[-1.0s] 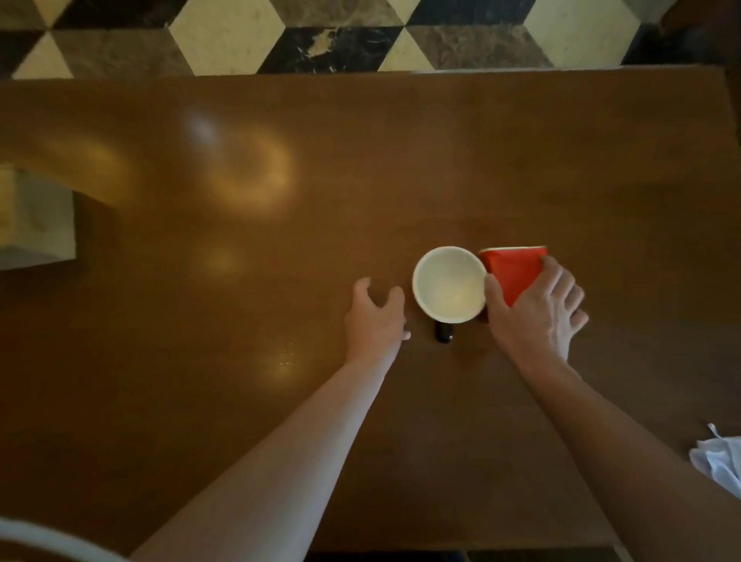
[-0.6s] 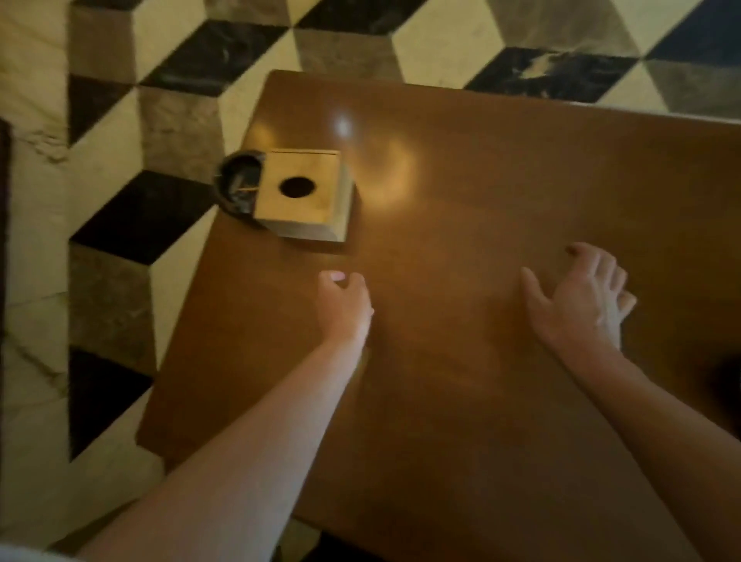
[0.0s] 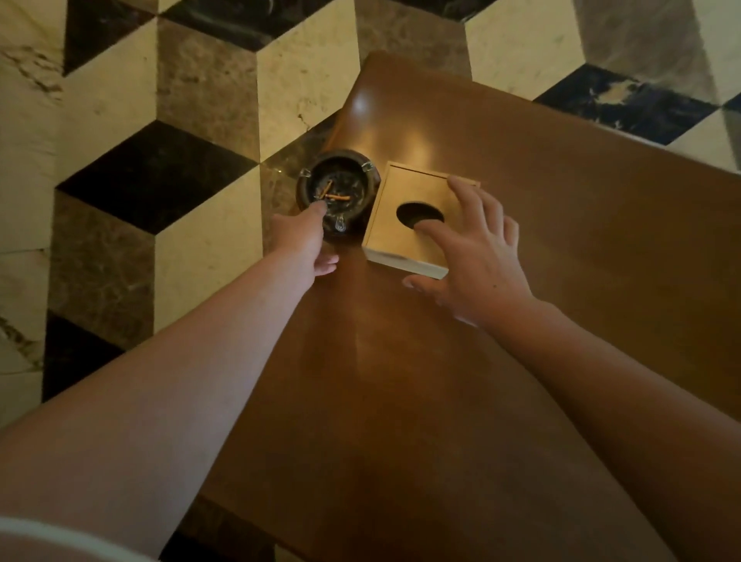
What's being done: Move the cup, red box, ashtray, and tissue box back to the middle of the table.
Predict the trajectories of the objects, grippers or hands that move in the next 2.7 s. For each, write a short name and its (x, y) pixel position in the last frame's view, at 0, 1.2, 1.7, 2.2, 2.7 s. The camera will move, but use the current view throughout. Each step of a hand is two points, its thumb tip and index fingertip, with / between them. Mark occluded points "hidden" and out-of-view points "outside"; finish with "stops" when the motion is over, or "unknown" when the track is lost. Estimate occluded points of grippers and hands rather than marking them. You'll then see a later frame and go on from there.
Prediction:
round black ashtray: (338, 192) outside outside outside outside
wooden tissue box: (420, 220) outside outside outside outside
left hand: (319, 205)/(295, 217) (725, 348)/(690, 315) outside outside outside
right hand: (406, 281)/(418, 229) outside outside outside outside

